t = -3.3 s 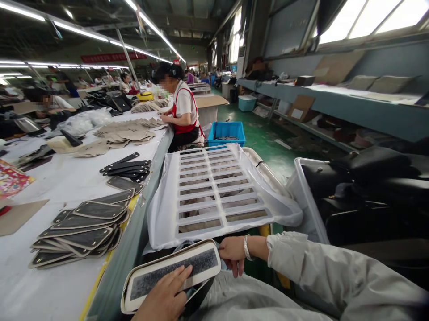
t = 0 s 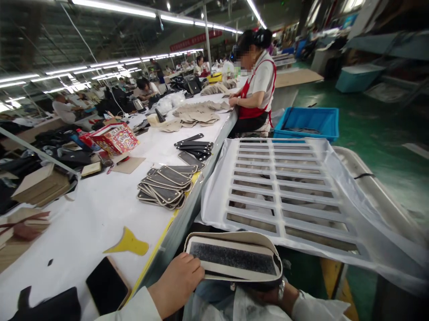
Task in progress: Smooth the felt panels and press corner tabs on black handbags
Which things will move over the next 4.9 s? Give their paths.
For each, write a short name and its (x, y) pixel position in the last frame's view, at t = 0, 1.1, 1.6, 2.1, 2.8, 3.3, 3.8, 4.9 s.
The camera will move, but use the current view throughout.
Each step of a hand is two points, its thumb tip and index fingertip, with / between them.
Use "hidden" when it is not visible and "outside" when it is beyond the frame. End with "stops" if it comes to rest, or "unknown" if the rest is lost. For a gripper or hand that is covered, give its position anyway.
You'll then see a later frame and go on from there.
left hand: (198, 274)/(198, 280) (201, 275)/(204, 280) (189, 266)/(192, 249) (184, 241)/(183, 257) (185, 245)/(180, 253) (189, 240)/(184, 255) (193, 248)/(187, 260) (189, 242)/(186, 253)

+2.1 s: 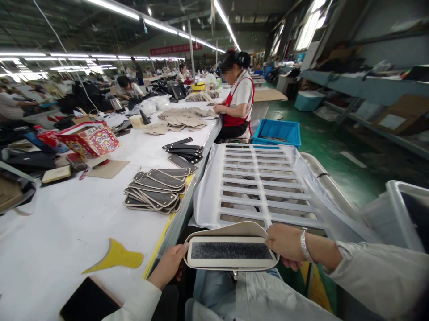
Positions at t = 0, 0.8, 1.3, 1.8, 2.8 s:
left hand: (188, 243)/(187, 261) (189, 247)/(183, 257) (193, 242)/(188, 258) (199, 249)/(192, 263) (194, 244)/(191, 256)
right hand: (266, 244)/(280, 265) (277, 250)/(276, 255) (276, 250)/(276, 257) (281, 254)/(279, 260) (280, 255)/(278, 262)

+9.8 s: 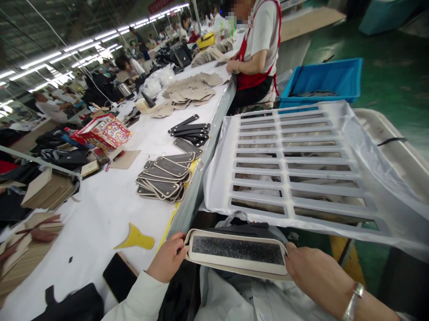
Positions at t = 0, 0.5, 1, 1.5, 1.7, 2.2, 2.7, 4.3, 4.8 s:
left hand: (186, 245)/(182, 256) (194, 248)/(185, 253) (186, 238)/(191, 248) (193, 236)/(189, 248) (194, 234)/(189, 248) (190, 238)/(189, 250) (192, 238)/(187, 249) (189, 236)/(192, 239) (181, 233)/(195, 240)

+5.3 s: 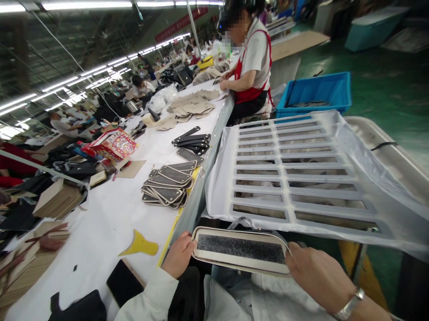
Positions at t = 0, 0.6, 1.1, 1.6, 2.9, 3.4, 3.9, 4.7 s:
black handbag with cream-edged felt base: (241, 249) (239, 249) (239, 250) (240, 250) (230, 251) stops
left hand: (195, 238)/(195, 249) (191, 236)/(192, 248) (188, 239)/(196, 239) (198, 243)/(189, 249) (196, 241)/(188, 251) (254, 269)/(250, 265) (254, 264)/(266, 253) (252, 266)/(263, 265)

